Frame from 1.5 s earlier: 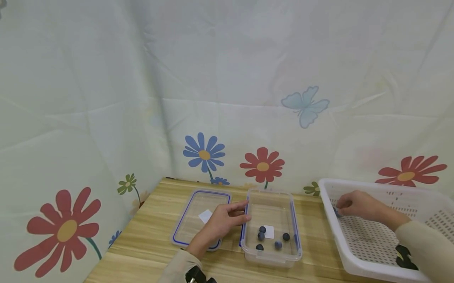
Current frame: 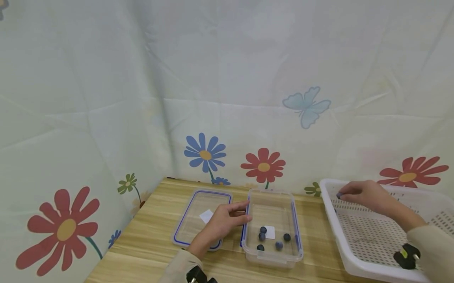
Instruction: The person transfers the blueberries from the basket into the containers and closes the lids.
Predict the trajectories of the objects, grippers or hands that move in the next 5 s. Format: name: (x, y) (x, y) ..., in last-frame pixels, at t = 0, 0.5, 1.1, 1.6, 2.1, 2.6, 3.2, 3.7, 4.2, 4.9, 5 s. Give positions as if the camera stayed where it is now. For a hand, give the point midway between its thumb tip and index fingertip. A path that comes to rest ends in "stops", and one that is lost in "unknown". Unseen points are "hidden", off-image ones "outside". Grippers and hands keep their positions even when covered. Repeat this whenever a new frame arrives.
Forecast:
blueberry: (339, 195) (344, 180) (336, 168) (323, 178) (309, 190) (295, 200) (279, 212) (272, 223) (269, 228) (268, 241) (268, 241)
right hand: (332, 196) (337, 180) (332, 170) (318, 179) (304, 192) (291, 200) (274, 212) (265, 221) (263, 226) stops

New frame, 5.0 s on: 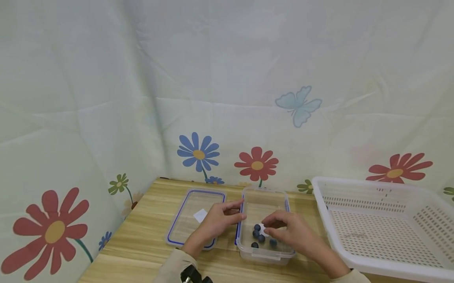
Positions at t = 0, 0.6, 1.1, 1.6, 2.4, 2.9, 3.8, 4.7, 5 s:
right hand: (257, 225) (257, 224) (257, 221) (267, 205) (312, 167) (319, 173) (322, 197) (319, 205) (317, 207)

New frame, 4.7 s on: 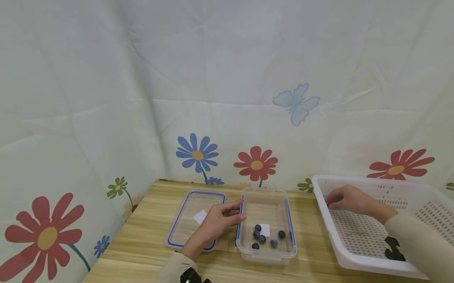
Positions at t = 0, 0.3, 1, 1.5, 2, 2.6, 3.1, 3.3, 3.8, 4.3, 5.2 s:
blueberry: (328, 204) (328, 205) (327, 203) (328, 188) (330, 178) (322, 171) (311, 177) (305, 183) (287, 196) (274, 206) (263, 223)
right hand: (320, 203) (318, 206) (318, 203) (321, 189) (324, 179) (317, 173) (307, 179) (302, 184) (283, 196) (269, 205) (258, 220)

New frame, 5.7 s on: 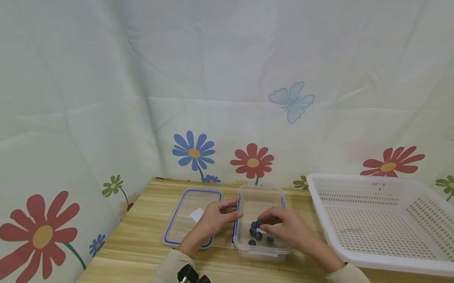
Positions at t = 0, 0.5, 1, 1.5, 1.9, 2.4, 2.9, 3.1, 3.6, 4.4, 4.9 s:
blueberry: (259, 224) (259, 225) (270, 257) stops
left hand: (237, 203) (237, 203) (237, 203) (237, 203) (236, 203) (236, 203) (236, 203) (236, 203) (235, 202) (219, 191) (205, 185)
right hand: (254, 221) (254, 223) (254, 223) (254, 218) (262, 203) (274, 197) (277, 197) (277, 198) (278, 199) stops

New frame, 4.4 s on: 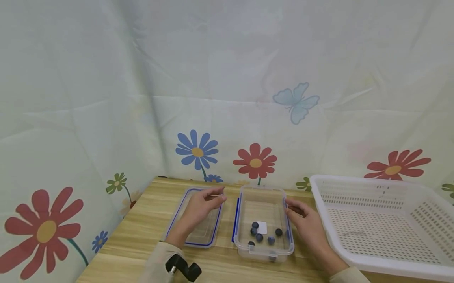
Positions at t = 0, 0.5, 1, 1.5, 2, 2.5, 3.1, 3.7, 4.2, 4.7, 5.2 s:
left hand: (221, 191) (207, 184) (195, 181) (186, 183) (182, 189) (180, 195) (178, 198) (176, 202) (175, 202) (176, 201) (177, 198)

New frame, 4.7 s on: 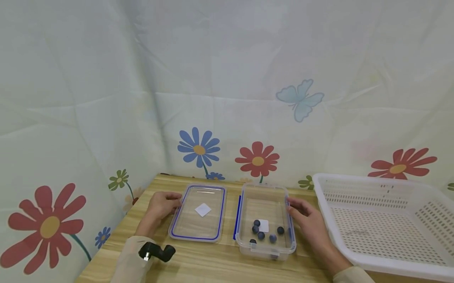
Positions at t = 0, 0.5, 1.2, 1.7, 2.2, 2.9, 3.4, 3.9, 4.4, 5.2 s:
clear plastic lid with blue seal: (199, 211) (201, 208) (206, 199) (216, 196) (227, 199) (240, 201) (249, 206) (251, 205) (254, 204) (261, 194)
left hand: (178, 199) (178, 195) (183, 186) (191, 182) (202, 183) (214, 186) (221, 189) (222, 188) (223, 186) (227, 179)

